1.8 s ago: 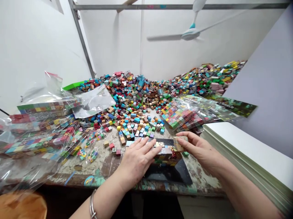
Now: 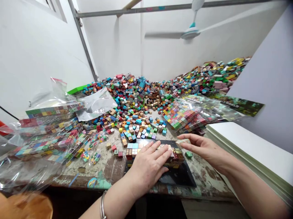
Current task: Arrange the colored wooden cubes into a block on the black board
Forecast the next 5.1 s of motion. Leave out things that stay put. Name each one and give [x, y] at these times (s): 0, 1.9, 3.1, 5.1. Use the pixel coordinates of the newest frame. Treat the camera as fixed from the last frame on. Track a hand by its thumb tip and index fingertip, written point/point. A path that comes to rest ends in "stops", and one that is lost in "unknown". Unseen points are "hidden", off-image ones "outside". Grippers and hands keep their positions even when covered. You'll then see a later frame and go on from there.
green and turquoise cubes: [164, 131] [164, 131] [182, 151] [182, 150]
left hand: [168, 169]/[173, 151] [164, 162]/[173, 151] [165, 163]/[173, 151] [132, 175]/[126, 152]
right hand: [180, 143]/[177, 138] [160, 130]/[161, 129] [182, 164]/[183, 143] unknown

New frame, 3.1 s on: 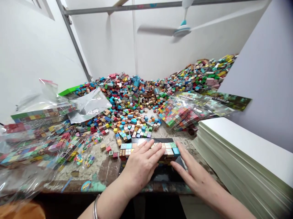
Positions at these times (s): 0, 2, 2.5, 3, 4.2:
left hand: [158, 161]/[166, 149] [126, 176]/[120, 152] [128, 175]/[123, 152] [132, 164]/[120, 141] [157, 159]/[154, 146]

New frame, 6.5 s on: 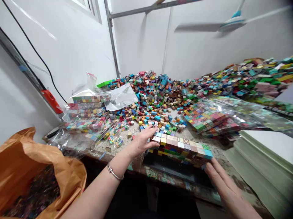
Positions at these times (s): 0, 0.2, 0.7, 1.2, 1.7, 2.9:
left hand: [159, 145]/[159, 128] [161, 145]/[162, 130] [161, 146]/[158, 127] [156, 158]/[151, 139] [156, 158]/[154, 142] [156, 160]/[151, 142]

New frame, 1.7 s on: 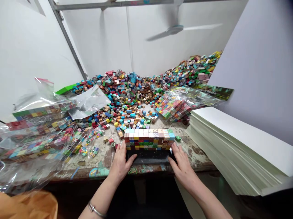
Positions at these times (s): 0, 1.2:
right hand: [171, 156]/[171, 143] [182, 143]/[184, 128]

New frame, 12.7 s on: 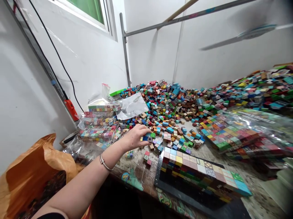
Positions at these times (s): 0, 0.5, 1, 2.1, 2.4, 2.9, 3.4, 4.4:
blue and green cube cluster: [149, 137] [193, 159] [186, 157] [170, 151] [174, 153] stops
dark red and pink cubes: [149, 163] hidden hidden hidden [147, 162] [148, 161] [160, 150] [168, 150]
left hand: [152, 144]/[153, 133] [196, 172]/[195, 154] [181, 164]/[172, 135] [174, 173]/[164, 145] [147, 162]/[148, 151] [147, 163]/[146, 162] [160, 155]/[159, 151] [170, 162]/[167, 141]

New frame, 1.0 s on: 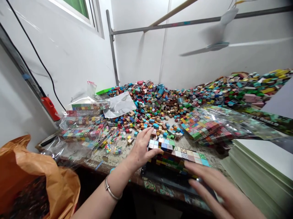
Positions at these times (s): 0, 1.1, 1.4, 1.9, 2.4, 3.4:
blue and green cube cluster: [166, 145] [154, 142] [157, 143] stops
dark red and pink cubes: hidden hidden [134, 156] [135, 155] [146, 143] [153, 143]
left hand: [162, 151]/[155, 128] [156, 160]/[149, 137] [134, 155]/[135, 145] [135, 156]/[133, 155] [145, 146]/[144, 143] [153, 151]/[151, 133]
right hand: [192, 188]/[183, 168] [156, 147]/[156, 139] [162, 161]/[161, 145] unknown

